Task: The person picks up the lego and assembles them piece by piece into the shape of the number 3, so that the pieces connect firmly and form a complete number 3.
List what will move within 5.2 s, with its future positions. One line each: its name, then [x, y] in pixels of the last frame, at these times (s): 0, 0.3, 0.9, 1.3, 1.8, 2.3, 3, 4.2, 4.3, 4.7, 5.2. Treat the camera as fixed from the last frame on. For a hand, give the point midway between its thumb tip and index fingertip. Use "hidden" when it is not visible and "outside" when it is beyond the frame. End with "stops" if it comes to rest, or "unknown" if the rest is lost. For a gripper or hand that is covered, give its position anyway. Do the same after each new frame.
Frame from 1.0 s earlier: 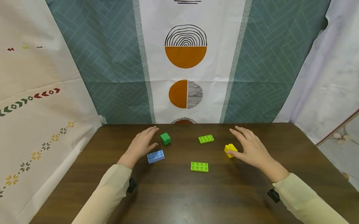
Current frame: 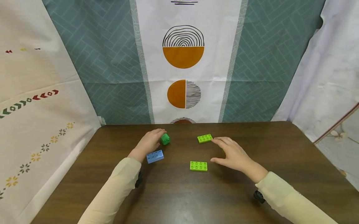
dark green square lego brick: [165, 139] [165, 139] [165, 139] [165, 139] [165, 139] [166, 141] [164, 141] [165, 140] [166, 140] [167, 140] [173, 140]
left hand: [161, 138] [161, 138] [163, 138] [162, 139] [165, 139] [165, 140] [162, 142] [164, 141] [165, 141] [167, 140] [172, 141]
right hand: [210, 150] [206, 155] [202, 161] [203, 165] [203, 168] stops

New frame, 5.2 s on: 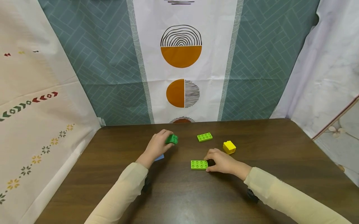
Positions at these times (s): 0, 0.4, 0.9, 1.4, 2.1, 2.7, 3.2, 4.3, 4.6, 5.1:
dark green square lego brick: [173, 139] [177, 141] [183, 143] [189, 144] [195, 146] [200, 150] [201, 153] [203, 158] stops
left hand: [172, 140] [176, 141] [181, 144] [186, 145] [193, 147] [198, 151] [199, 154] [201, 158] [201, 159] [200, 162]

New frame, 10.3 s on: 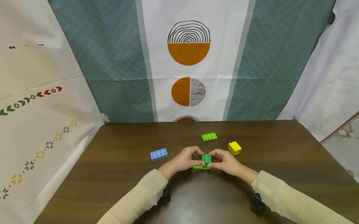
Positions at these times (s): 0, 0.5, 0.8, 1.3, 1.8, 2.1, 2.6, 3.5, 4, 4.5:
light blue lego brick: [159, 154] [159, 154] [159, 154] [159, 154] [162, 154] [161, 155] [162, 155] [164, 153] [168, 154] [175, 154]
left hand: [203, 161] [193, 155] [182, 150] [165, 151] [157, 153] [157, 155] [157, 156] [159, 154] [164, 154] [169, 154]

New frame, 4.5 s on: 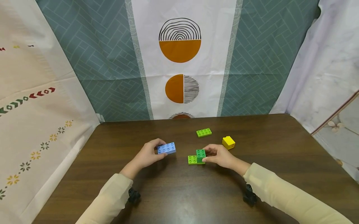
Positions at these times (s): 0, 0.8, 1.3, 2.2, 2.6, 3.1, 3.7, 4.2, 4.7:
light blue lego brick: [167, 149] [177, 148] [183, 147] [192, 149] [195, 150] stops
left hand: [164, 150] [175, 150] [181, 149] [191, 150] [193, 152] [196, 152] stops

